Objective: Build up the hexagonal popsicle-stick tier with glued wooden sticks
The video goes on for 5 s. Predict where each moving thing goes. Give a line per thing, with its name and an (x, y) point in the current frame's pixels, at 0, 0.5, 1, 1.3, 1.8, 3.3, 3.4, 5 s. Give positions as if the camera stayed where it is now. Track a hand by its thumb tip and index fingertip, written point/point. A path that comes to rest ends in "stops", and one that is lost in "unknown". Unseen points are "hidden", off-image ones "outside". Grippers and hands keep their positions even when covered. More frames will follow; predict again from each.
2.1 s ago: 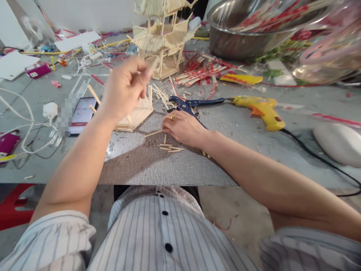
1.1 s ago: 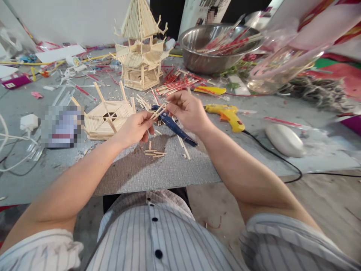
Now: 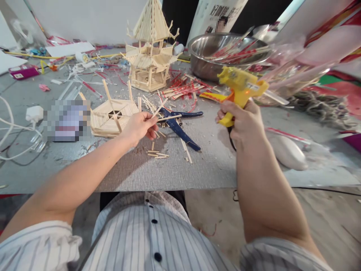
yellow hot glue gun: (241, 85) (202, 114) (195, 120) (193, 120) (193, 122) (197, 119) (197, 118) (240, 113)
thin wooden stick: (169, 117) (168, 120) (163, 121) (163, 121) (163, 122) (170, 122) stops
right hand: (220, 106)/(229, 103) (187, 125)/(191, 120) (182, 130)/(184, 122) (180, 130)/(185, 122) (181, 129)/(187, 123) (185, 128)/(189, 120) (186, 127)/(189, 119) (228, 115)/(235, 119)

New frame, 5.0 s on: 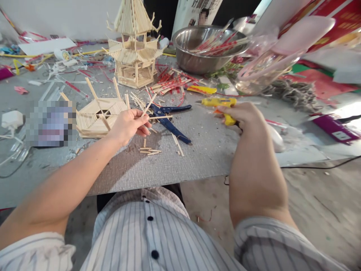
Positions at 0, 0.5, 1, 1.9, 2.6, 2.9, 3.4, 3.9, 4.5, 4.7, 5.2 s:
thin wooden stick: (149, 105) (149, 105) (154, 108) (164, 119) (168, 118) (167, 120) (167, 120) (168, 121) (168, 120) (167, 119) (167, 116)
thin wooden stick: (160, 117) (161, 117) (163, 117) (167, 121) (169, 121) (168, 122) (168, 122) (169, 123) (169, 121) (168, 121) (168, 118)
left hand: (149, 117)/(147, 120) (149, 117)/(148, 121) (152, 120)/(152, 124) (155, 132)/(156, 128) (157, 126)/(154, 133) (155, 126)/(154, 133) (157, 126)/(155, 134) (158, 128)/(156, 136) (160, 128)/(158, 135) (159, 129)/(158, 136) (157, 127)/(156, 134)
right hand: (213, 108)/(221, 111) (194, 105)/(194, 104) (171, 112)/(175, 110) (173, 113)/(177, 114) (176, 111)/(180, 109) (174, 112)/(178, 109) (173, 112)/(177, 112) (173, 110)/(179, 113) (175, 109)/(180, 113) (178, 109)/(179, 113) (177, 111)/(175, 110)

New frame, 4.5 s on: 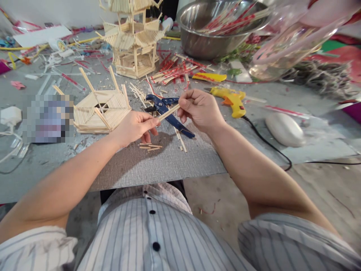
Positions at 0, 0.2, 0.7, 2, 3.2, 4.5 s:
thin wooden stick: (168, 112) (167, 112) (168, 108) (167, 111) (166, 112) (163, 119)
thin wooden stick: (169, 114) (168, 114) (169, 110) (168, 113) (167, 114) (165, 120)
left hand: (160, 122)/(158, 130) (159, 123)/(158, 130) (156, 121)/(156, 128) (160, 123)/(161, 129) (158, 116)/(159, 129) (153, 117)/(151, 121)
right hand: (176, 100)/(182, 104) (179, 99)/(181, 104) (178, 102)/(176, 101) (174, 103)/(178, 102) (174, 104)/(179, 102) (171, 110)/(174, 104)

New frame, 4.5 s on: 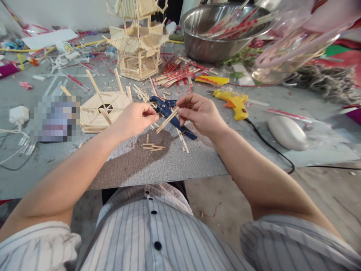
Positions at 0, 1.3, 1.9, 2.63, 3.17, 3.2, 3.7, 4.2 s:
hexagonal wooden stick tier: (105, 111) (105, 111) (105, 111) (105, 111) (105, 111) (105, 111) (111, 116) (113, 123)
thin wooden stick: (167, 120) (166, 113) (141, 101) hidden hidden hidden hidden hidden
thin wooden stick: (168, 121) (167, 114) (142, 103) hidden hidden hidden hidden hidden
left hand: (157, 118)/(155, 122) (158, 120)/(152, 125) (128, 114)/(125, 118) (116, 108)/(110, 109) (122, 117)/(115, 119) (122, 118)/(115, 119) (121, 120)/(115, 122) unknown
right hand: (174, 111)/(178, 106) (172, 102)/(178, 99) (148, 85)/(156, 79) (158, 117)/(160, 117) (139, 107)/(138, 103) (136, 106)/(136, 102) (133, 99)/(130, 102) (137, 99)/(134, 103)

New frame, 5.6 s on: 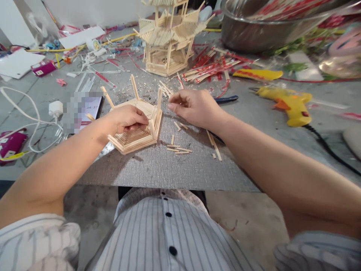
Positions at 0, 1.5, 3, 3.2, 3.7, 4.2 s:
right hand: (170, 107)/(167, 107) (162, 123)/(157, 124) (156, 122)/(160, 127) stops

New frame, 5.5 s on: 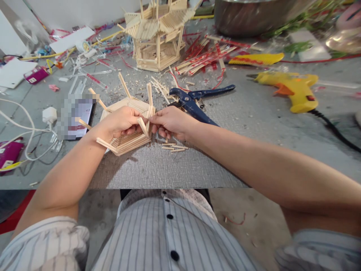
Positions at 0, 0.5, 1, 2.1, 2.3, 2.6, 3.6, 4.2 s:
yellow hot glue gun: (290, 86) (290, 86) (290, 86) hidden hidden (329, 9) (211, 84) (209, 87)
thin wooden stick: (148, 114) (148, 113) (147, 111) (141, 103) (139, 98) (142, 99) (153, 100) (153, 100)
thin wooden stick: (150, 115) (150, 115) (149, 112) (142, 103) (141, 98) (144, 99) (154, 101) (154, 101)
left hand: (146, 123)/(144, 128) (149, 118)/(144, 127) (145, 115)/(139, 125) (142, 111)/(138, 117) (140, 109)/(139, 114) (138, 109)/(140, 113) (141, 111)/(142, 114) (142, 112)/(143, 113)
right hand: (149, 120)/(153, 126) (149, 120)/(153, 127) (165, 99)/(170, 104) unknown

